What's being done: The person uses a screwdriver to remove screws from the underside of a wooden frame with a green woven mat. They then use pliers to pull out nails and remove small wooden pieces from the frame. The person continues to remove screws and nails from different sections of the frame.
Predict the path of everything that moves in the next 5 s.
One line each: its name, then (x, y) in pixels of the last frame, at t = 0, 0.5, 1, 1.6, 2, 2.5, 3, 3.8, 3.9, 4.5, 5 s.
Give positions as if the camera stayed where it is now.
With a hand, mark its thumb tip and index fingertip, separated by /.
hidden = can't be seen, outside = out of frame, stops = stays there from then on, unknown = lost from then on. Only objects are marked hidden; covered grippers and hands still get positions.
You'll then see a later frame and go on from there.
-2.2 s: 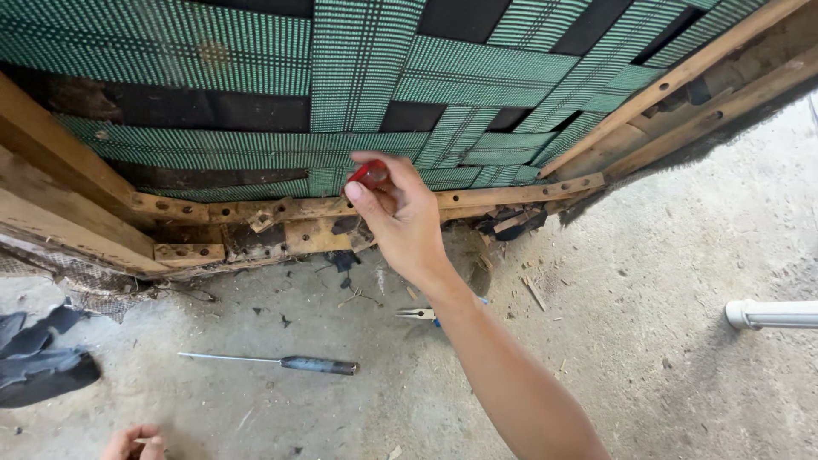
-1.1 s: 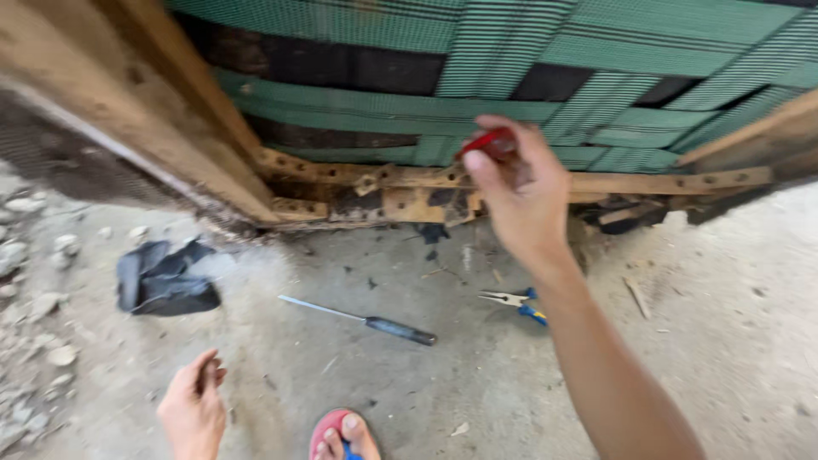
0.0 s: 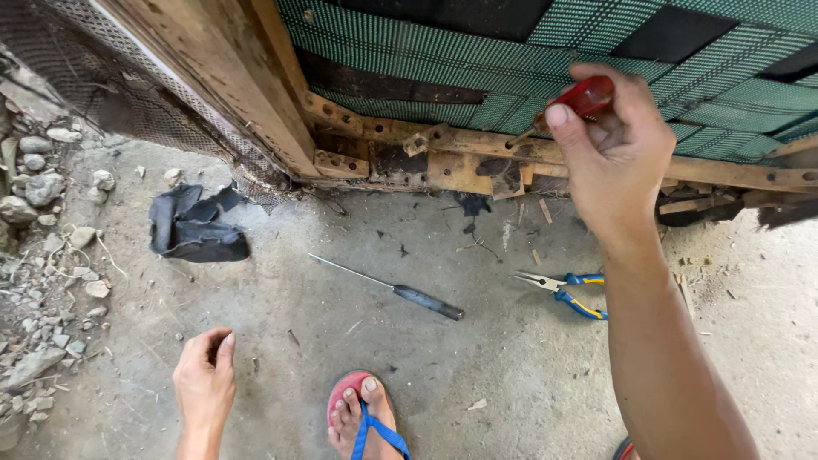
red-handled screwdriver: (562, 109) (560, 117) (559, 122) (548, 129) (531, 121) (534, 123) (537, 127) (550, 115) stops
thin tan plywood chip: (507, 183) (507, 183) (507, 183) (507, 183) (507, 183) (507, 183) (507, 183) (523, 181) (533, 215) (507, 260) (507, 260)
left hand: (229, 337)/(224, 331) (237, 346)/(231, 340) (241, 349)/(232, 341) (263, 318)/(257, 310) (338, 250)/(333, 239) (529, 155)/(520, 145) (542, 150)/(535, 124) (500, 208)/(505, 200) (511, 228)/(518, 226) (513, 218)/(491, 162) (500, 196)/(500, 176)
right hand: (553, 110)/(574, 80) (561, 124)/(573, 92) (576, 92)/(553, 104) (552, 107)/(578, 105) (542, 137)/(545, 95) (540, 145)/(523, 122) (549, 146)/(545, 114) (562, 127)/(558, 96) (559, 126)/(549, 95) (546, 129)/(550, 86) (537, 122)/(550, 90)

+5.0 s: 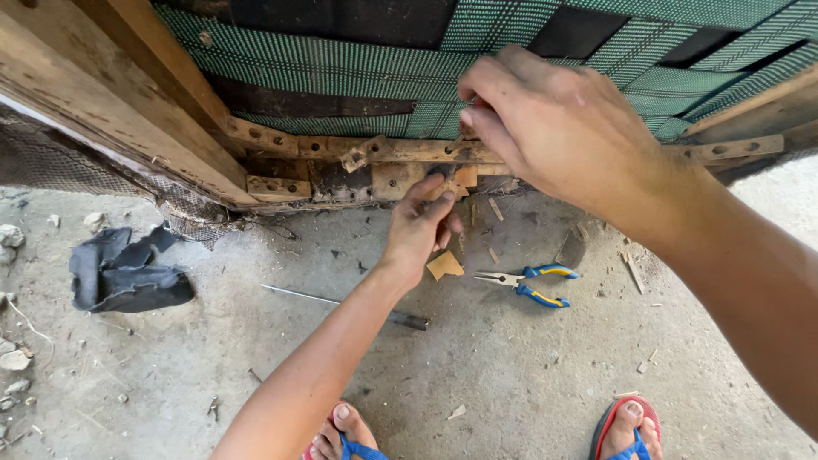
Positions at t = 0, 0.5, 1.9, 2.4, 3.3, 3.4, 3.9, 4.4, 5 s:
red-handled screwdriver: (469, 118) (474, 116) (488, 116) (504, 114) (472, 124) (480, 120) (480, 115) (481, 111) (469, 104)
left hand: (448, 199)/(446, 179) (452, 182)/(454, 159) (440, 188)/(449, 160) stops
right hand: (463, 125)/(471, 94) (479, 127)/(467, 88) (503, 128)/(475, 85) (480, 127)/(488, 75) (452, 142)/(477, 102) (461, 137)/(496, 106) (451, 129)/(452, 102) (452, 122)/(466, 77) (451, 129)/(480, 80)

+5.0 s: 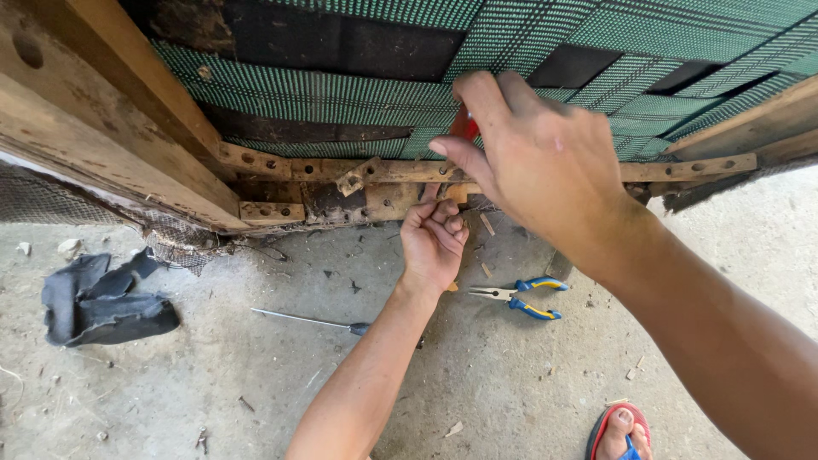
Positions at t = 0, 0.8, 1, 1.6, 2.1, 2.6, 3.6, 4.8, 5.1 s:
red-handled screwdriver: (463, 128) (475, 136) (477, 132) (458, 144) (470, 143) (469, 120) (459, 154) (565, 202) (553, 203)
left hand: (431, 204)/(440, 177) (427, 203)/(438, 177) (428, 202)/(439, 174) (431, 199)/(439, 173) (446, 198)/(429, 175) (442, 160)/(432, 156) (441, 162)/(432, 147) (423, 161)/(427, 144) (416, 157)/(416, 146)
right hand: (445, 152)/(473, 105) (461, 150)/(460, 102) (451, 147)/(463, 107) (475, 148)/(457, 120) (496, 153)/(455, 118) (456, 137)/(484, 99) (444, 167)/(464, 133) (578, 208)/(591, 182) (563, 210)/(573, 186)

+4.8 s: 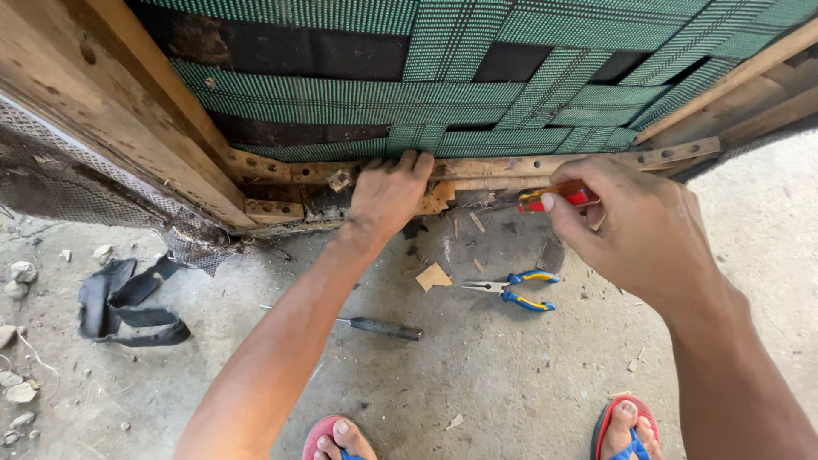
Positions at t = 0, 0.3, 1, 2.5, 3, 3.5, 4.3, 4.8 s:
red-handled screwdriver: (539, 201) (530, 203) (521, 212) (523, 194) (395, 271) (327, 375) (340, 353) (340, 353)
left hand: (418, 177)/(421, 161) (413, 174)/(412, 165) (419, 170)/(418, 161) (411, 146)/(404, 147) (249, 356)/(253, 356) (204, 417)/(205, 415) (233, 368)/(226, 369) (350, 177)/(330, 144)
right hand: (551, 205)/(562, 182) (538, 208)/(547, 186) (525, 216)/(532, 198) (537, 190)/(546, 169) (439, 256)/(427, 257) (363, 394)/(347, 365) (377, 321)/(375, 309) (404, 299)/(402, 292)

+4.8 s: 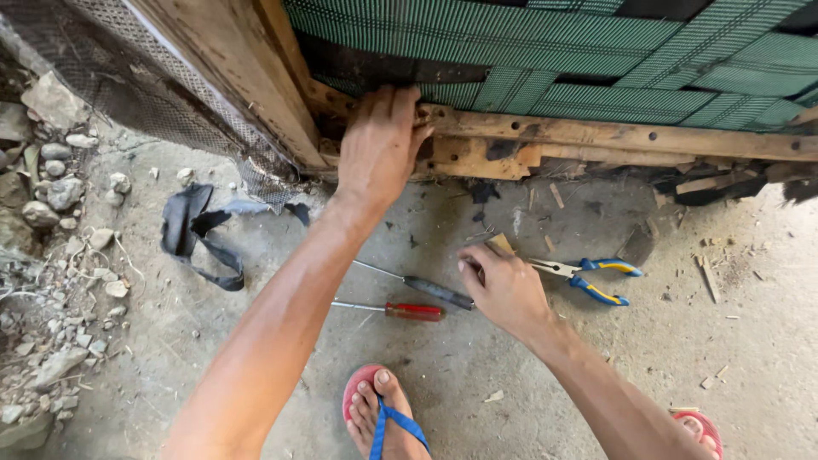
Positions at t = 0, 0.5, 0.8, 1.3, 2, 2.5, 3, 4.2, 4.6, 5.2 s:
red-handled screwdriver: (396, 309) (396, 309) (396, 309) (396, 309) (396, 309) (396, 309) (396, 309) (396, 309) (398, 305) (506, 272)
long gray-handled screwdriver: (406, 280) (406, 280) (406, 280) (406, 280) (406, 280) (406, 280) (406, 278) (438, 274) (430, 266) (430, 266)
small wooden block with holes: (428, 118) (432, 132) (431, 126) (410, 194) (389, 270) (85, 213) (85, 213) (85, 213) (85, 213) hidden
left hand: (430, 126)/(415, 86) (434, 148)/(416, 131) (434, 141)/(413, 125) (391, 185)/(411, 213) (399, 273)/(390, 276) (255, 282)/(247, 270) (367, 264)/(360, 239) (350, 282)/(346, 274) (335, 275)/(329, 264) (434, 306)/(436, 280)
right hand: (465, 266)/(463, 258) (479, 262)/(477, 251) (481, 267)/(477, 256) (473, 260)/(471, 249) (465, 259)/(464, 247) (454, 273)/(463, 264) (441, 299)/(446, 276) (461, 282)/(464, 260) (425, 324)/(434, 293) (501, 278)/(502, 244)

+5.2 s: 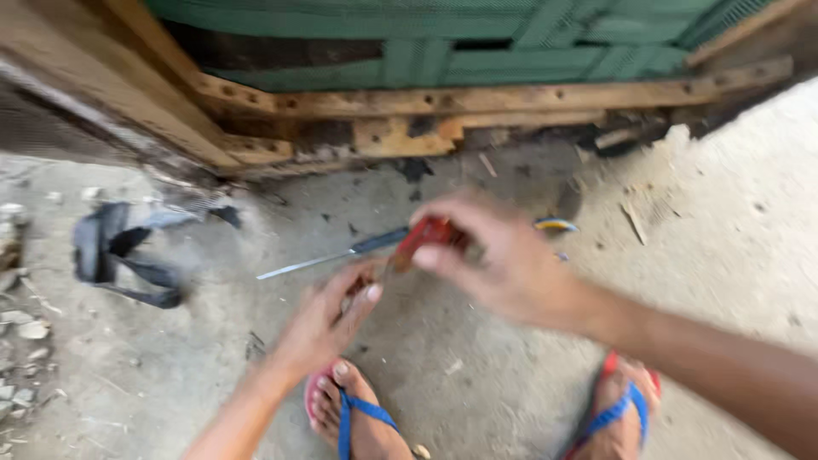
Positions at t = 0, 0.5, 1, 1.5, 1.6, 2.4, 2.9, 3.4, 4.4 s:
red-handled screwdriver: (412, 245) outside outside outside outside outside outside outside outside
left hand: (377, 292)/(377, 266) (496, 188)/(498, 153) (477, 174)/(471, 156) (566, 156)/(553, 144) (580, 149)/(566, 143) (570, 147)/(563, 150) (566, 144)/(559, 150) (574, 137)/(568, 141) (576, 135)/(571, 140)
right hand: (426, 254)/(425, 220) outside (759, 139)/(794, 94) (787, 100)/outside (776, 87)/outside (773, 103)/outside (791, 123)/outside outside outside/(799, 66)

